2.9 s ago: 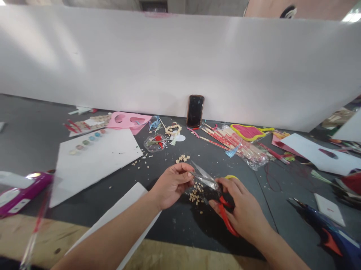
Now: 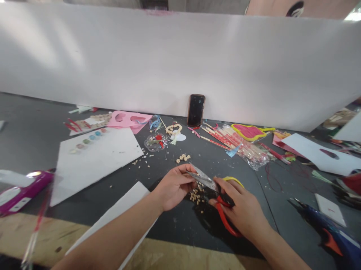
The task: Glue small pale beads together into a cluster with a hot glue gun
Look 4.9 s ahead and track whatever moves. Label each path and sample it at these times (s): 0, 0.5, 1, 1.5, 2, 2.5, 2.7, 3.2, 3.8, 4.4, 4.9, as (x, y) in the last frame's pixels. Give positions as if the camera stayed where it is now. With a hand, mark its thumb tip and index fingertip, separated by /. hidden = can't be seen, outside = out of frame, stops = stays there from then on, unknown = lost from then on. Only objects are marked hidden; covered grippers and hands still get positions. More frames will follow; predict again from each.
scissors with red and yellow handles: (219, 192) (220, 193) (220, 194) (232, 184) (230, 184) (228, 187) (227, 187) (225, 187) (227, 190) (221, 192) (219, 192)
left hand: (199, 178)/(195, 174) (199, 178)/(195, 174) (198, 178)/(196, 174) (198, 178)/(199, 175) (188, 184)/(200, 186) (192, 189)/(195, 194) (194, 190)/(195, 194) (198, 192)/(198, 195) (197, 173)/(196, 174) (198, 178)/(195, 172) (199, 181)/(197, 173)
right hand: (214, 198)/(213, 178) (215, 199)/(214, 179) (216, 199)/(215, 179) (224, 187)/(226, 174) (222, 187)/(223, 175) (221, 189)/(221, 177) (220, 190)/(220, 177) (219, 190)/(219, 178) (219, 195)/(220, 178) (213, 200)/(215, 181) (213, 200)/(214, 179)

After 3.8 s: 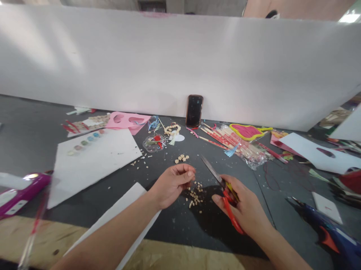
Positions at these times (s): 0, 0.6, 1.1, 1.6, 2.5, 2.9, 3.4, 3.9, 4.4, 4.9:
scissors with red and yellow handles: (225, 189) (219, 191) (218, 191) (218, 192) (230, 184) (227, 184) (226, 185) (225, 185) (221, 190) (218, 191)
left hand: (195, 173)/(194, 174) (196, 178)/(193, 172) (197, 180)/(195, 173) (198, 180)/(195, 173) (190, 182)/(199, 188) (186, 185)/(197, 189) (190, 194)/(193, 196) (197, 190)/(199, 194) (196, 173)/(194, 171) (197, 177)/(192, 163)
right hand: (217, 195)/(218, 178) (212, 200)/(213, 181) (211, 200)/(212, 179) (212, 200)/(214, 179) (223, 187)/(222, 176) (220, 188)/(220, 176) (220, 189)/(219, 178) (219, 189)/(219, 178) (214, 199)/(214, 179) (210, 203)/(211, 180)

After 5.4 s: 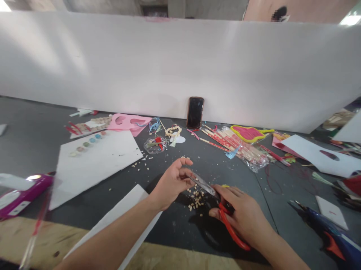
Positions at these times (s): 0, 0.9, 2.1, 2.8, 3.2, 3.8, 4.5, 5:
scissors with red and yellow handles: (220, 200) (221, 201) (229, 181) (228, 181) (229, 181) (231, 179) (235, 188) (235, 188)
blue hot glue gun: (330, 234) (330, 234) (330, 234) (330, 234) (330, 234) (330, 234) (330, 234) (341, 246)
left hand: (196, 182)/(192, 164) (197, 181)/(191, 166) (197, 187)/(202, 190) (197, 189)/(202, 191) (195, 188)/(199, 191) (194, 180)/(198, 177) (194, 180)/(197, 179) (191, 175)/(194, 170)
right hand: (212, 209)/(211, 187) (213, 208)/(212, 187) (231, 187)/(229, 172) (230, 188)/(226, 174) (230, 188)/(227, 174) (233, 186)/(231, 172) outside/(354, 244) (343, 269)/outside

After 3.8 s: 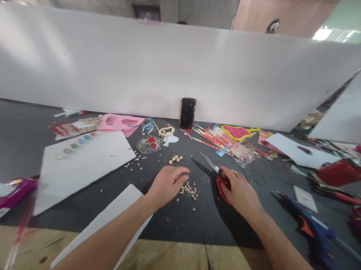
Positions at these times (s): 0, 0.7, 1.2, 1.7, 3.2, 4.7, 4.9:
blue hot glue gun: (306, 220) (306, 220) (312, 226) hidden (234, 181) (233, 180) (230, 181)
left hand: (187, 176)/(191, 173) (186, 176)/(189, 176) (183, 171)/(187, 167) (183, 173)/(190, 169) (182, 172)/(188, 171) (189, 174)/(186, 176) (191, 177)/(190, 175)
right hand: (222, 180)/(221, 168) (327, 225)/(319, 222) (311, 244)/(321, 252) unknown

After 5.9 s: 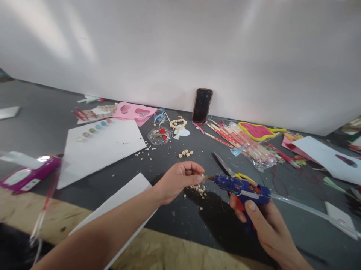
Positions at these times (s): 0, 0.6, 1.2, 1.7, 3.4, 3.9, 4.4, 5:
blue hot glue gun: (244, 192) (244, 191) (244, 192) (244, 192) (279, 181) (270, 184) stops
small pale bead: (202, 176) (203, 177) (203, 177) (203, 177) (204, 177) (195, 165) (195, 165) (204, 177)
left hand: (204, 178)/(203, 173) (205, 179)/(202, 175) (205, 177)/(203, 174) (205, 177)/(203, 174) (205, 178)/(203, 175) (197, 165)/(195, 162) (197, 166)/(195, 162) (207, 179)/(205, 173)
right hand: (247, 199)/(236, 195) (247, 197)/(238, 184) (245, 198)/(236, 182) (245, 198)/(237, 182) (279, 174)/(269, 178) (281, 177)/(279, 194) (214, 212)/(207, 213) (224, 188)/(222, 192)

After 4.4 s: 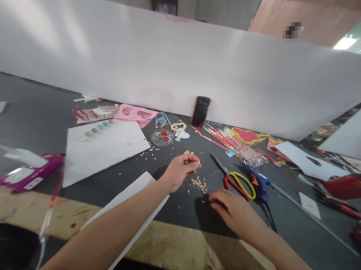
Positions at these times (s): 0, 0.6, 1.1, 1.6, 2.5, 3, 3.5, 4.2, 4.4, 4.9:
small pale bead: (199, 163) (207, 172) (213, 184) (214, 185) (214, 187) (214, 185) (205, 170) (205, 170) (204, 170) (205, 173)
small pale bead: hidden (222, 181) (217, 186) (216, 186) (215, 187) (215, 186) (206, 170) (206, 171) (205, 171) (207, 173)
left hand: (201, 163)/(198, 161) (210, 173)/(207, 170) (217, 185)/(214, 183) (218, 187)/(215, 185) (216, 187)/(214, 186) (218, 186)/(214, 184) (206, 170)/(205, 166) (206, 171)/(207, 168) (205, 171)/(207, 167) (207, 173)/(208, 170)
right hand: (214, 203)/(209, 204) (223, 182)/(222, 185) (219, 184)/(217, 189) (218, 184)/(217, 191) (216, 184)/(217, 192) (216, 185)/(216, 191) (216, 188)/(210, 185) (211, 192)/(203, 189) (209, 195)/(202, 191) (205, 193)/(203, 192)

